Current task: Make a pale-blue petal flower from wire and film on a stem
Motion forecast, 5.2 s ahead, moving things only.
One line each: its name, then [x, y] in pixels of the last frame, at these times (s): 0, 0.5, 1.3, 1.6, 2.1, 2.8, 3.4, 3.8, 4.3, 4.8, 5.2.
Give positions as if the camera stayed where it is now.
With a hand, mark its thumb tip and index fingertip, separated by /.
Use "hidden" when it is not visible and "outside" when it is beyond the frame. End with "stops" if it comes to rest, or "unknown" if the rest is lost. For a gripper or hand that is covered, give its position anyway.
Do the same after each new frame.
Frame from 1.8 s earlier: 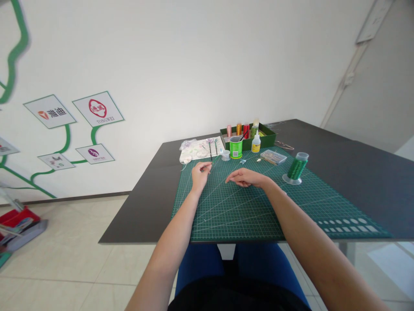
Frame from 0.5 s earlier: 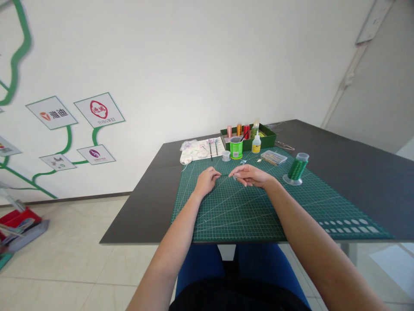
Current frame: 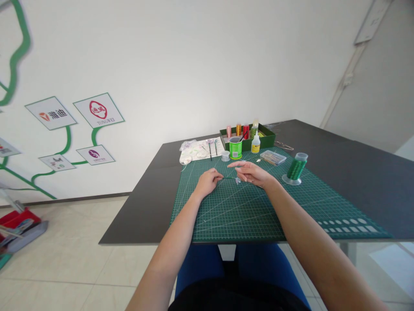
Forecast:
pale-blue flower on a wire stem: [237, 181] [241, 183] [245, 182] [243, 174] [237, 165] [231, 159] [217, 148] [209, 147] [214, 148] [225, 156] [225, 156]
left hand: [219, 178]/[224, 179] [222, 180]/[227, 181] [228, 180]/[229, 180] [226, 175]/[227, 176] [222, 171]/[222, 171] [218, 170]/[220, 168] [213, 167]/[212, 164] [208, 165]/[207, 162] [211, 166]/[210, 164] [218, 169]/[217, 167] [217, 169]/[216, 167]
right hand: [235, 169]/[227, 167] [234, 169]/[226, 161] [235, 173]/[227, 168] [234, 174]/[226, 170] [232, 177]/[225, 174] [232, 180]/[224, 178] [236, 167]/[229, 164] [245, 160]/[243, 155] [254, 152]/[255, 149] [222, 173]/[220, 159] [222, 174]/[218, 171]

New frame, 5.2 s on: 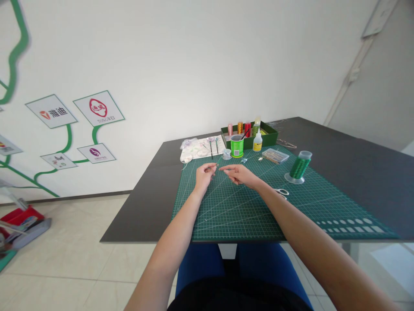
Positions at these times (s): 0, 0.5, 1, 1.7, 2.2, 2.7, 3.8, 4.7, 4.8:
pale-blue flower on a wire stem: [226, 154] [225, 155] [231, 168] [240, 181] [244, 186] [246, 180] [235, 163] [233, 159] [233, 159]
left hand: [217, 167]/[217, 165] [213, 168]/[214, 166] [217, 173]/[220, 173] [222, 177]/[226, 178] [226, 179]/[230, 181] [228, 176]/[229, 177] [220, 169]/[221, 169] stops
right hand: [223, 173]/[218, 170] [222, 177]/[218, 178] [224, 176]/[218, 175] [230, 167]/[226, 166] [235, 167]/[228, 167] [234, 171]/[228, 171] [232, 176]/[227, 176] [233, 165]/[232, 156] [228, 171]/[225, 159]

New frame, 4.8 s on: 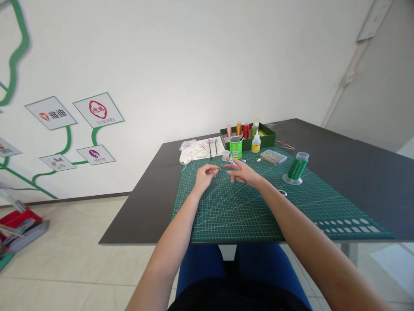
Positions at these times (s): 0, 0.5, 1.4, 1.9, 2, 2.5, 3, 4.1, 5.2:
pale-blue flower on a wire stem: [232, 160] [226, 156] [224, 155] [225, 156] [225, 156] [227, 158] [226, 158] [233, 170] [242, 182]
left hand: [219, 170]/[219, 169] [216, 169]/[216, 167] [215, 168]/[214, 166] [214, 168]/[215, 166] [215, 169]/[216, 167] [218, 169]/[218, 168] [214, 170]/[216, 168] [216, 175]/[220, 177] [222, 177]/[227, 179]
right hand: [227, 172]/[224, 160] [223, 174]/[217, 174] [232, 168]/[230, 168] [244, 167]/[240, 161] [240, 166]/[236, 158] [221, 175]/[217, 174] [222, 176]/[218, 176] [223, 175]/[218, 176] [232, 166]/[227, 165]

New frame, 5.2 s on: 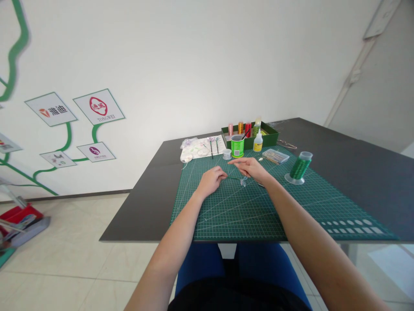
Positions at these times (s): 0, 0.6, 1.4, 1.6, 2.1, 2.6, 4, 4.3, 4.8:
pale-blue flower on a wire stem: [243, 181] [248, 185] [243, 164] stops
left hand: [223, 176]/[228, 178] [229, 177]/[231, 180] [224, 170]/[224, 172] stops
right hand: [234, 165]/[228, 164] [236, 169]/[229, 168] [230, 178]/[223, 177] [230, 177]/[223, 177] [230, 177]/[224, 177] [232, 175]/[225, 175] [237, 170]/[232, 170] [236, 170]/[234, 169] [240, 166]/[238, 159]

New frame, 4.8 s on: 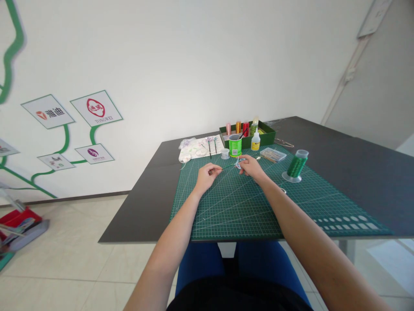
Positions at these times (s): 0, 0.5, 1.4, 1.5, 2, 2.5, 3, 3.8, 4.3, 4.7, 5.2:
pale-blue flower on a wire stem: [238, 164] [236, 162] [225, 157] [225, 156] [229, 162] [233, 168] [235, 173] [239, 181] [241, 185] [243, 183] [242, 177]
left hand: [221, 170]/[222, 171] [221, 169]/[222, 170] [214, 168]/[214, 167] [213, 168]/[214, 168] [213, 171]/[216, 170] [216, 173]/[219, 173] [219, 173]/[223, 175] [221, 175]/[224, 178] [222, 176]/[226, 179] [224, 174]/[226, 178] [223, 171]/[225, 175]
right hand: [238, 165]/[236, 159] [223, 178]/[218, 168] [221, 176]/[215, 176] [221, 176]/[214, 177] [221, 177]/[214, 177] [224, 172]/[218, 172] [228, 168]/[221, 168] [231, 169]/[224, 169] [233, 170]/[225, 170] [234, 171]/[226, 171] [232, 173]/[224, 174]

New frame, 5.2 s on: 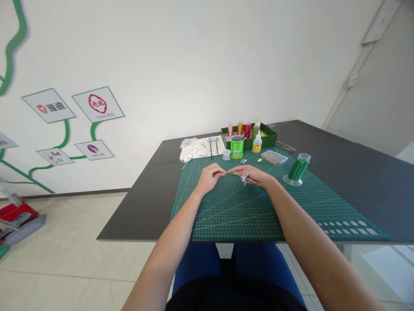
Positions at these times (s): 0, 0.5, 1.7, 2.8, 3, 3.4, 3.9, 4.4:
pale-blue flower on a wire stem: [244, 178] [243, 174] [241, 167] [238, 162] [238, 162] [235, 160] [230, 158] [230, 158]
left hand: [225, 172]/[227, 175] [225, 171]/[226, 174] [222, 169]/[224, 171] [221, 169]/[222, 170] [221, 169]/[222, 170] [219, 167]/[220, 168] [216, 166]/[217, 167] [215, 167]/[217, 168]

